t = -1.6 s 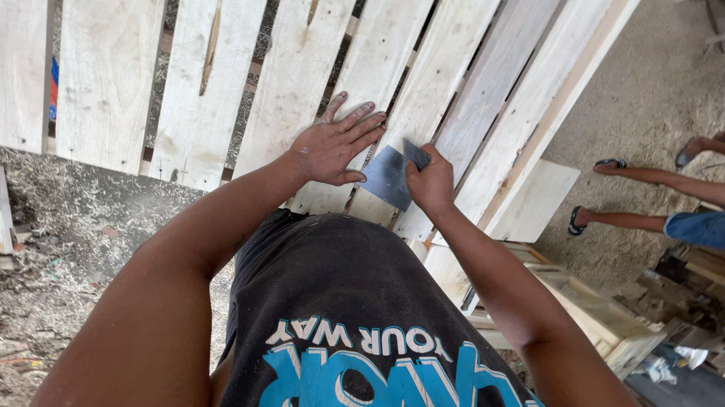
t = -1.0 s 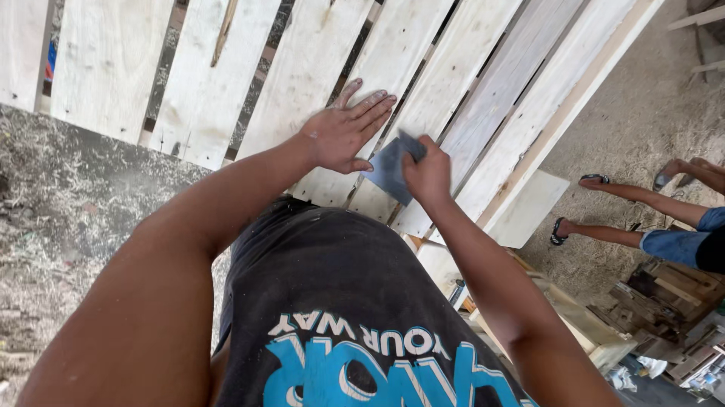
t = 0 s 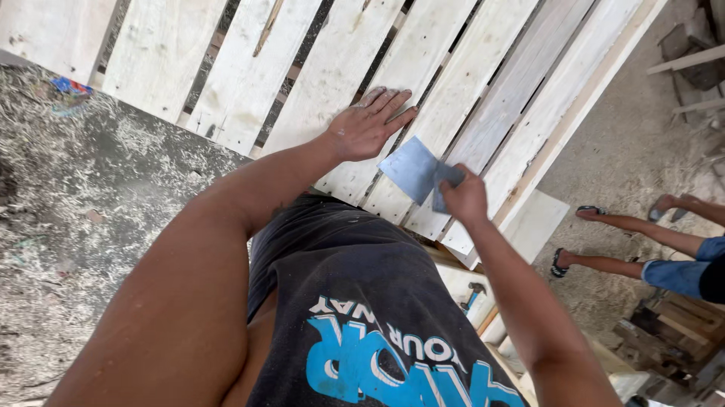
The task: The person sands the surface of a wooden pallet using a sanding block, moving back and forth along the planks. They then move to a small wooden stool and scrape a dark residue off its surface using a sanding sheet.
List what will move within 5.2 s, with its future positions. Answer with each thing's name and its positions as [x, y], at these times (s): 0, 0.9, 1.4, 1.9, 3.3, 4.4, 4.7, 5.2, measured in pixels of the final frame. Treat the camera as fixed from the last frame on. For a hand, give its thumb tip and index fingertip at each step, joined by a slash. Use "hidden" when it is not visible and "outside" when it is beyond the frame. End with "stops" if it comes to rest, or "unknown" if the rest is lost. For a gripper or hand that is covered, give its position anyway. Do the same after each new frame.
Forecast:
dark gray sanding sheet: [446, 188] [426, 175] [410, 177] [417, 175] [433, 182] [404, 162] [407, 179] [436, 233]
left hand: [383, 132]/[412, 111] [387, 125]/[407, 110] [382, 128]/[395, 117] [380, 132]/[382, 132] [392, 189]/[422, 149] [370, 135]/[381, 133] [372, 135]/[382, 131] [394, 186]/[429, 156]
right hand: [438, 179]/[442, 173] [418, 167]/[421, 163] [409, 171]/[410, 164] [423, 172]/[423, 162] [435, 187]/[434, 175] [407, 165]/[410, 154] [400, 179]/[407, 171] [436, 230]/[441, 223]

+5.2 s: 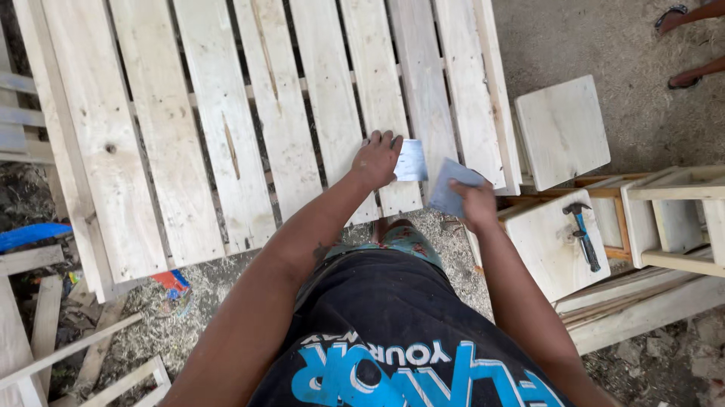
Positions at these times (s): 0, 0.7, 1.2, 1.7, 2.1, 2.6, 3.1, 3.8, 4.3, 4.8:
light blue-gray sanding sheet: [406, 161] [395, 179] [377, 178] stops
dark gray sanding sheet: [455, 188] [458, 195] [408, 170] [427, 168] [412, 160] [431, 153] [379, 184] [425, 166] [404, 169] [380, 186]
left hand: [393, 181]/[397, 140] [389, 207]/[399, 183] [362, 188]/[340, 155] [362, 184]/[339, 152] [359, 173]/[334, 141] [365, 181]/[333, 146] [362, 179]/[329, 147] [371, 193]/[352, 155] stops
right hand: [452, 185]/[453, 178] [453, 188]/[450, 171] [411, 171]/[407, 162] [416, 162]/[415, 153] [404, 157]/[402, 152] [426, 154]/[425, 145] [375, 179]/[372, 173] [416, 164]/[411, 155] [400, 170]/[397, 162] [385, 180]/[382, 172]

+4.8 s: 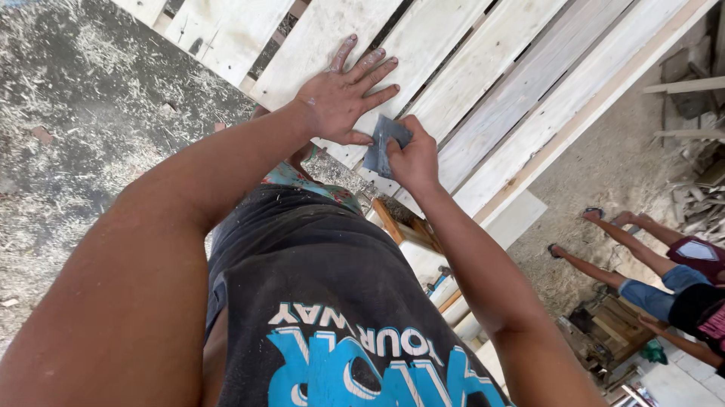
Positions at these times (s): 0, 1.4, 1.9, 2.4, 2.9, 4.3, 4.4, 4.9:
dark gray sanding sheet: [385, 146] [379, 170] [388, 157] [392, 145] [393, 144] [373, 173] [400, 183] [417, 215]
left hand: [370, 148]/[394, 89] [368, 112]/[366, 109] [374, 124]/[374, 111] [367, 121]/[360, 108] [371, 121]/[377, 113] [368, 132]/[381, 116] [371, 125]/[382, 113] [376, 160]/[388, 116]
right hand: [395, 147]/[400, 137] [380, 179]/[386, 168] [394, 158]/[399, 154] [398, 138]/[401, 126] [402, 137]/[414, 124] [382, 173]/[384, 162] [403, 174]/[402, 164] [422, 208]/[428, 200]

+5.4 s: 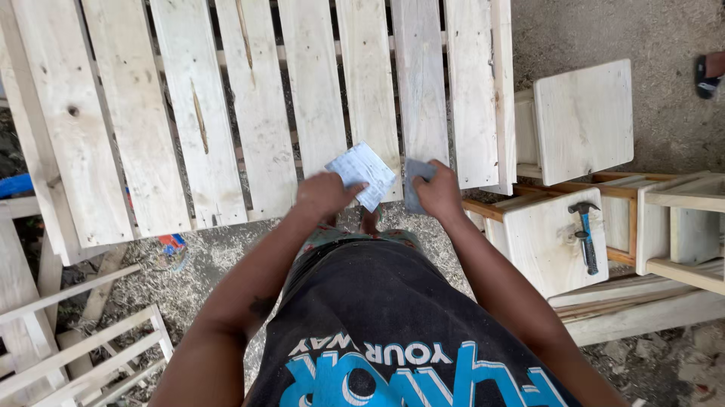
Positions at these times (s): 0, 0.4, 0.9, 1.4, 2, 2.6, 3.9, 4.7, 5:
light blue-gray sanding sheet: [361, 176] [358, 180] [358, 180] [358, 180] [380, 177] [401, 175] [523, 188] [511, 273] [454, 259]
dark gray sanding sheet: [419, 185] [363, 145] [340, 165] [381, 160] [393, 169] [486, 230] [472, 270] [562, 276] [427, 298]
left hand: [362, 186]/[332, 207] [315, 170]/[303, 162] [302, 163]/[297, 160] [297, 161]/[296, 163] [300, 146]/[303, 156] [394, 192]/[410, 141] [505, 173]/[499, 134] [501, 254]/[495, 238] [426, 241]/[421, 215]
right hand: [418, 179]/[422, 172] [365, 152]/[366, 144] [336, 163]/[338, 159] [376, 156]/[379, 149] [384, 156]/[392, 135] [491, 233]/[501, 221] [479, 279]/[467, 261] [602, 267]/[521, 190] [444, 238]/[449, 200]

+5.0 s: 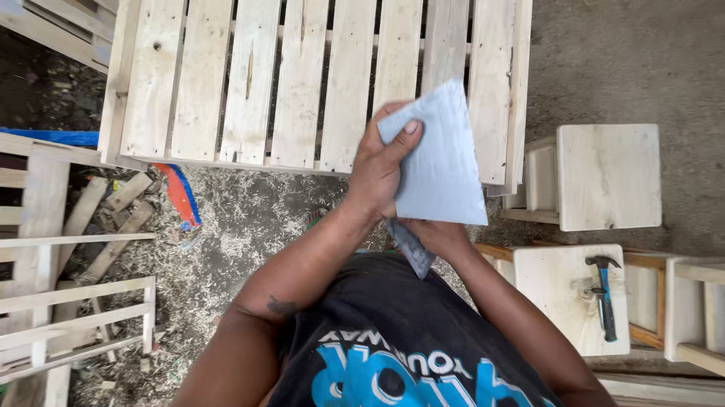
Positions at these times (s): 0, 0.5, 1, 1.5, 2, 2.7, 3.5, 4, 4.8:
light blue-gray sanding sheet: [436, 158] [327, 131] [283, 113] [228, 47] [268, 90] [297, 51] [255, 32] [344, 72] [300, 110]
dark gray sanding sheet: [411, 249] [337, 109] [288, 87] [356, 111] [244, 114] [268, 88] [305, 46] [347, 93] [386, 134]
left hand: [411, 126]/[413, 114] [308, 93]/[316, 87] [292, 72]/[310, 70] [169, 27]/[211, 33] [243, 86]/[261, 91] [264, 71]/[305, 55] [246, 36]/outside [331, 43]/[346, 40] [282, 85]/[292, 90]
right hand: [437, 179]/[449, 159] [338, 35]/[307, 66] [280, 52]/[308, 61] [359, 117]/[355, 110] [257, 135]/[232, 107] [270, 89]/[268, 48] [310, 58]/[308, 18] [369, 14]/[359, 4] [379, 121]/[382, 125]

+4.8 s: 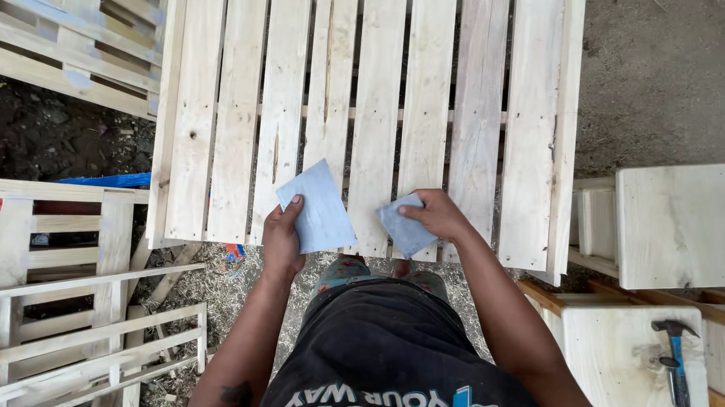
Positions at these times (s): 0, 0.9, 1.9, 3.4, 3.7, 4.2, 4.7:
light blue-gray sanding sheet: [318, 208] [402, 205] [397, 203] [410, 211] [406, 199] [410, 213] [404, 202]
dark gray sanding sheet: [408, 224] [430, 235] [405, 215] [421, 221] [414, 225] [417, 204] [421, 224]
left hand: [297, 199]/[309, 197] [390, 224]/[402, 193] [389, 224]/[402, 185] [409, 210]/[407, 213] [400, 212]/[400, 215] [404, 205]/[403, 203] [398, 210]/[399, 211]
right hand: [400, 212]/[404, 212] [428, 231]/[434, 217] [405, 215]/[407, 204] [417, 215]/[414, 210] [411, 217]/[409, 213] [414, 208]/[414, 193] [418, 225]/[422, 220]

